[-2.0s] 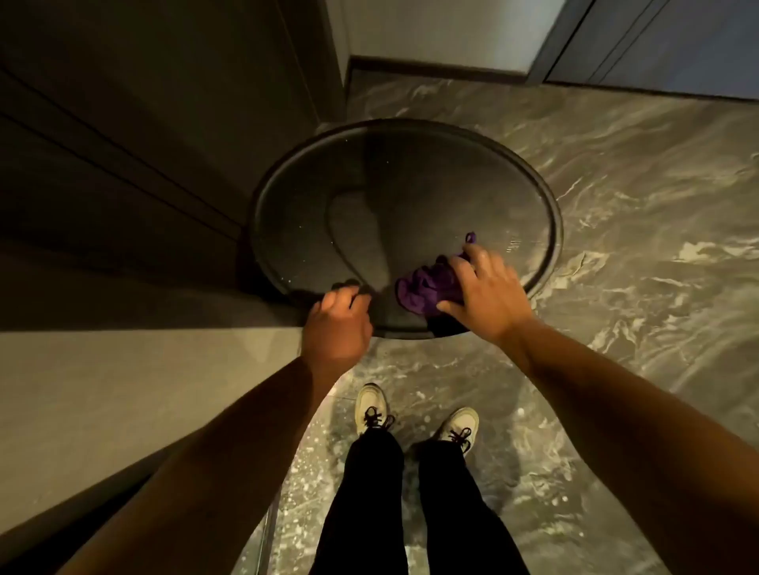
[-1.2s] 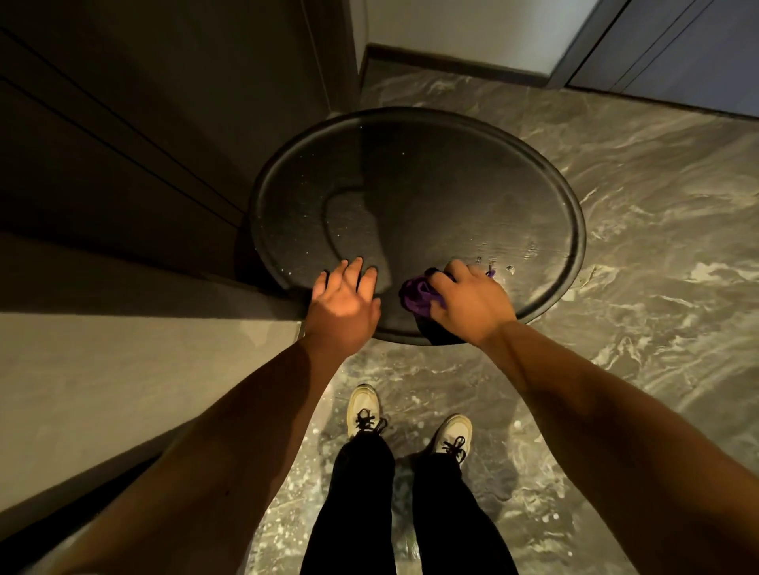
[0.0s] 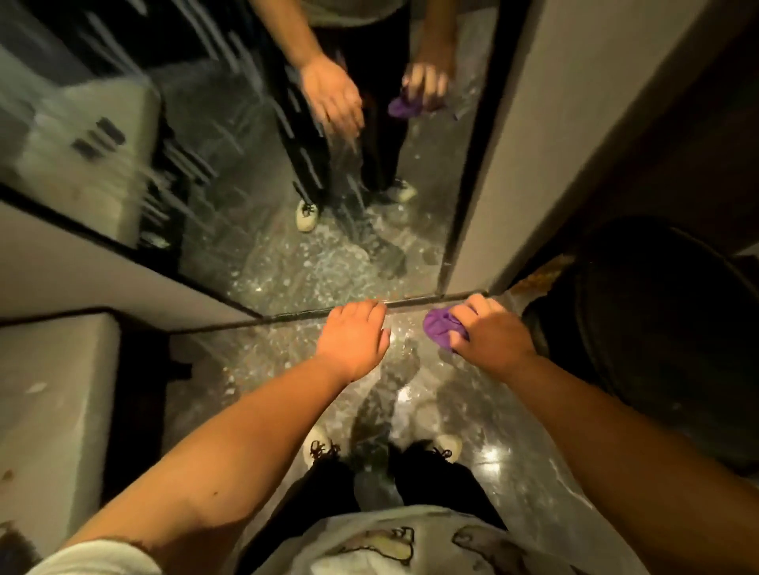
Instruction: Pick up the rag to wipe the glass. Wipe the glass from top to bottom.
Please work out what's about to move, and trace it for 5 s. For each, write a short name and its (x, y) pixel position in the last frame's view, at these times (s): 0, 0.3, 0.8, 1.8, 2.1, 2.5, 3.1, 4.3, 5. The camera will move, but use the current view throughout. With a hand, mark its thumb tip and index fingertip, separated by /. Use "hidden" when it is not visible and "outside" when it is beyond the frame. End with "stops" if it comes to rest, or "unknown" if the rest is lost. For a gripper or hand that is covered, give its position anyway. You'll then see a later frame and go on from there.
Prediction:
purple rag: (444, 327) (319, 295) (68, 251) hidden hidden outside hidden hidden hidden
left hand: (387, 329)/(381, 306) (231, 320)/(225, 314) outside outside outside outside unknown
right hand: (452, 336)/(458, 330) (329, 300)/(334, 286) (74, 258)/(100, 239) unknown

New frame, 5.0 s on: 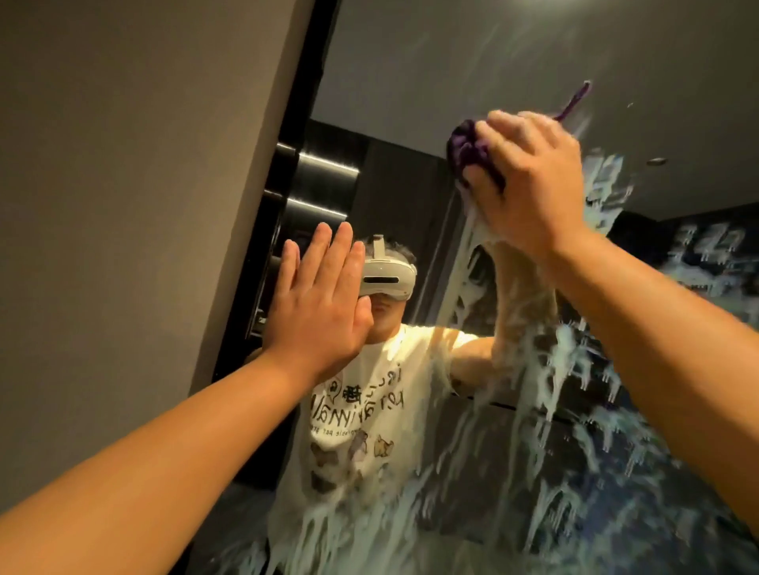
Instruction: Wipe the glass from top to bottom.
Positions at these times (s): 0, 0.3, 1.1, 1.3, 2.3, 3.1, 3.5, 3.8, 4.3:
purple rag: (472, 151) (392, 410) (612, 65) (554, 148) (684, 86) (510, 543) (715, 162) (709, 129) (556, 523)
left hand: (362, 296)/(352, 240) (362, 297)/(352, 242) (435, 302)/(429, 252) (434, 302)/(429, 251) (498, 301)/(491, 249) (497, 302)/(488, 249) (519, 306)/(512, 255) (533, 311)/(527, 266) (536, 313)/(527, 264)
right hand: (477, 156)/(481, 124) (398, 430)/(384, 404) (633, 61)/(634, 37) (567, 151)/(561, 129) (705, 86)/(696, 54) (561, 551)/(520, 527) (734, 171)/(717, 156) (724, 142)/(723, 108) (555, 541)/(542, 526)

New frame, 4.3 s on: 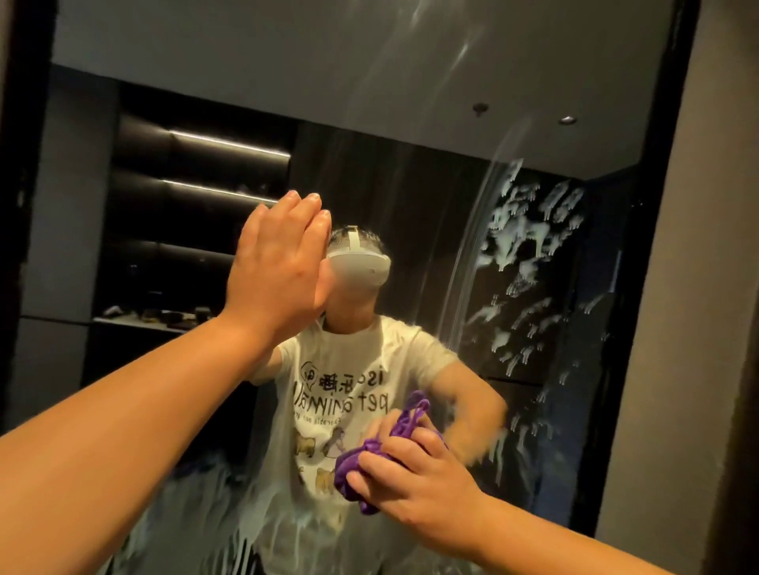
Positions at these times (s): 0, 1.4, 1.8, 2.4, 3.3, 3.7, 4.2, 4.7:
purple rag: (370, 462) (532, 81) (385, 343) (441, 161) (372, 181) (397, 330) (453, 85) (427, 393)
left hand: (323, 260)/(315, 212) (326, 265)/(317, 218) (326, 266)/(316, 219) (324, 267)/(315, 218) (324, 261)/(320, 216) (343, 262)/(335, 224) (370, 268)/(364, 224) (377, 269)/(370, 223)
right hand: (368, 479)/(354, 467) (547, 92)/(544, 52) (394, 356)/(384, 333) (427, 136)/(446, 143) (374, 177)/(389, 183) (399, 336)/(401, 330) (464, 84)/(457, 57) (429, 403)/(413, 389)

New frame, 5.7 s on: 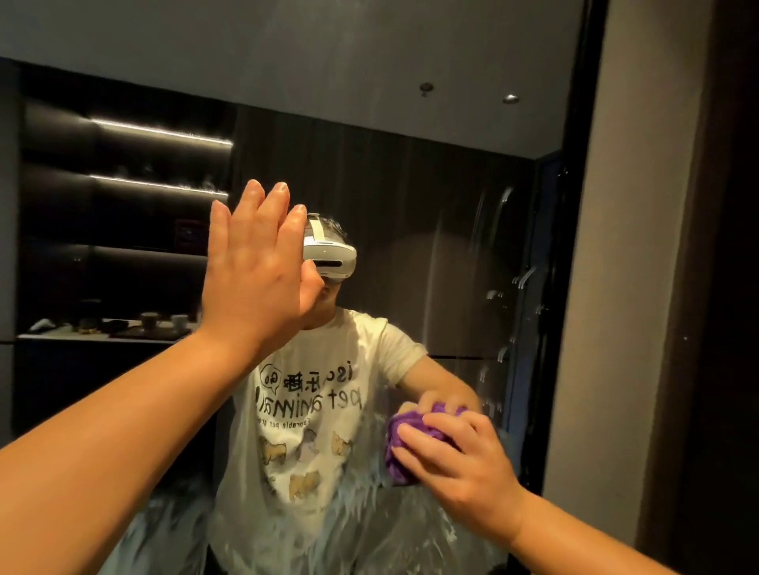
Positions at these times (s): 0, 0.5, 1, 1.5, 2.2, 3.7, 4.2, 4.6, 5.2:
purple rag: (415, 439) (461, 157) (423, 399) (511, 189) (482, 142) (82, 294) (254, 245) (90, 260) hidden
left hand: (306, 262)/(293, 212) (345, 280)/(334, 227) (346, 278)/(335, 224) (349, 279)/(336, 226) (345, 280)/(332, 225) outside outside outside outside
right hand: (409, 466)/(388, 456) (480, 160)/(466, 131) (424, 406)/(411, 393) (527, 210)/(523, 166) (498, 154)/(498, 106) (91, 327)/(68, 290) (250, 256)/(262, 236) (103, 263)/(83, 251) outside

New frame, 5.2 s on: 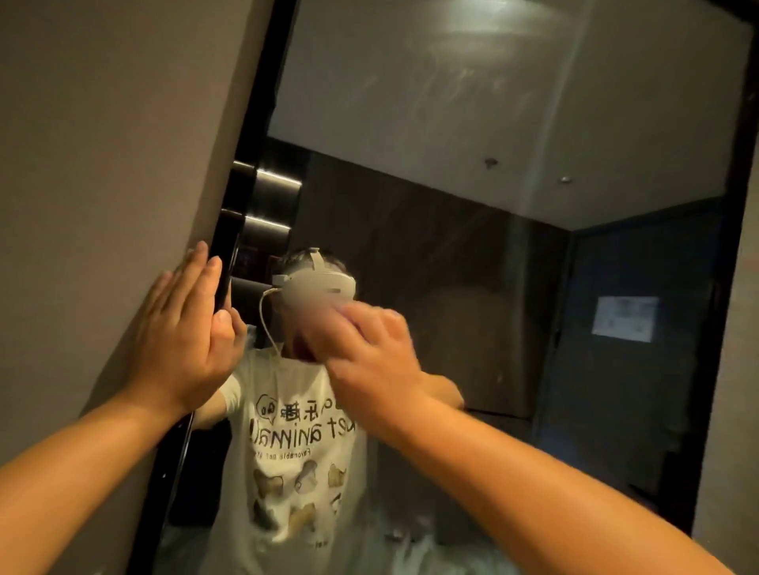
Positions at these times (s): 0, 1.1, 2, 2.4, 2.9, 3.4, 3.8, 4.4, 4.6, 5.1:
purple rag: hidden (250, 381) (175, 426) (230, 507) outside outside outside outside (225, 543) outside
left hand: (226, 313)/(214, 261) (216, 314)/(212, 258) (175, 312)/(207, 279) (173, 386)/(191, 326) (159, 517)/(152, 448) outside/(134, 532) outside outside outside outside
right hand: (319, 347)/(308, 330) (256, 404)/(236, 396) (169, 459)/(163, 431) (224, 547)/(200, 519) outside outside outside outside (230, 561)/(233, 511) outside

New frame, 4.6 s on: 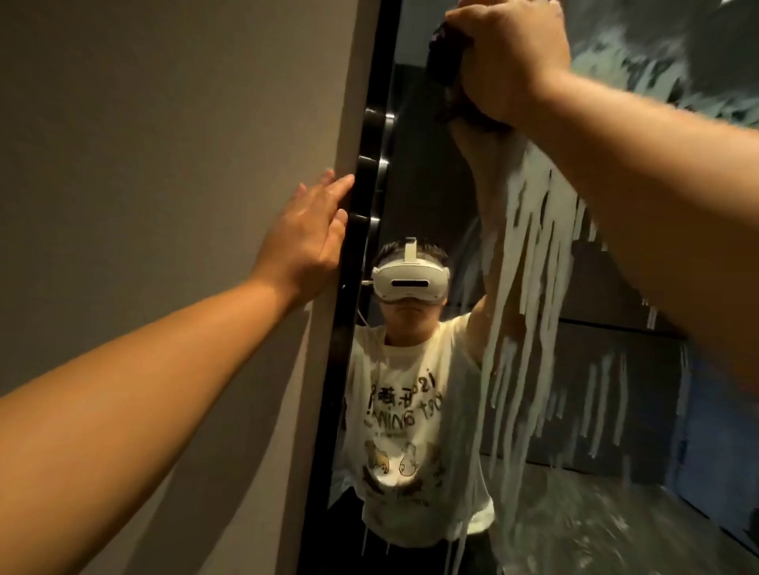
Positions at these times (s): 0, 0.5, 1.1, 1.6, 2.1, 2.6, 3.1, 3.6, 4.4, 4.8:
purple rag: (451, 59) (440, 322) outside (488, 203) (467, 384) (556, 83) (483, 296) (456, 126) (689, 36) outside
left hand: (339, 214)/(346, 172) (390, 205)/(374, 155) (419, 201)/(403, 153) (423, 198)/(405, 148) (420, 203)/(402, 155) (419, 204)/(403, 155) (417, 201)/(401, 153) (374, 176)/(361, 136) (478, 181)/(459, 124) (496, 167)/(471, 111)
right hand: (466, 38)/(458, 18) (453, 331)/(426, 305) outside (498, 220)/(481, 190) (477, 392)/(454, 376) (575, 80)/(550, 79) (498, 303)/(478, 283) (477, 137)/(455, 110) (688, 35)/(707, 7) outside

